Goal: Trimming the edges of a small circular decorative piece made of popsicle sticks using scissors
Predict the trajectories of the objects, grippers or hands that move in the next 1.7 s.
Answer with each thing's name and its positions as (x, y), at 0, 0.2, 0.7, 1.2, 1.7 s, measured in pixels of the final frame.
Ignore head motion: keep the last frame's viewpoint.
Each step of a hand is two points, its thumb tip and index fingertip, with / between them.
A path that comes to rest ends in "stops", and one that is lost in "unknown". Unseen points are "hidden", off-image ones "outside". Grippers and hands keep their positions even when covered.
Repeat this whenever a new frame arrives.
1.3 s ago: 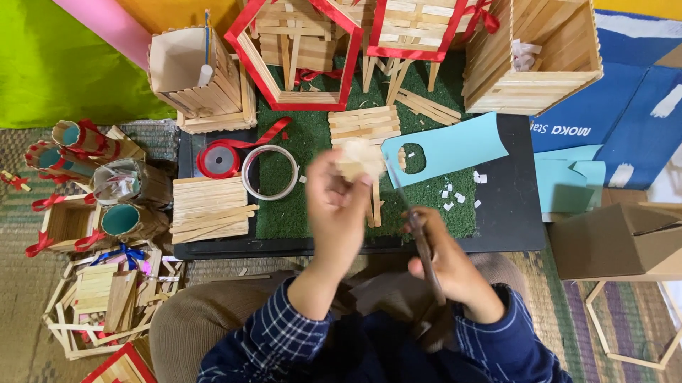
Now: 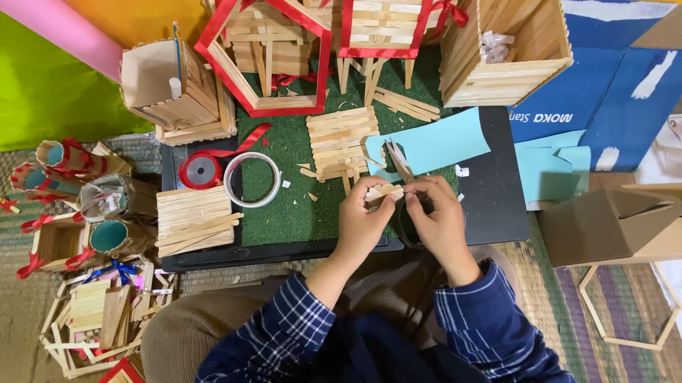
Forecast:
small round popsicle-stick piece: (384, 193) (386, 194) (396, 199) (387, 196) (388, 199)
left hand: (393, 199)/(390, 186) (394, 198)/(394, 184) (402, 201)/(407, 192) (394, 203)/(396, 190) (394, 205)/(401, 189)
right hand: (410, 195)/(403, 188) (410, 198)/(407, 195) (414, 204)/(413, 204) (422, 194)/(415, 193) (408, 208)/(408, 209)

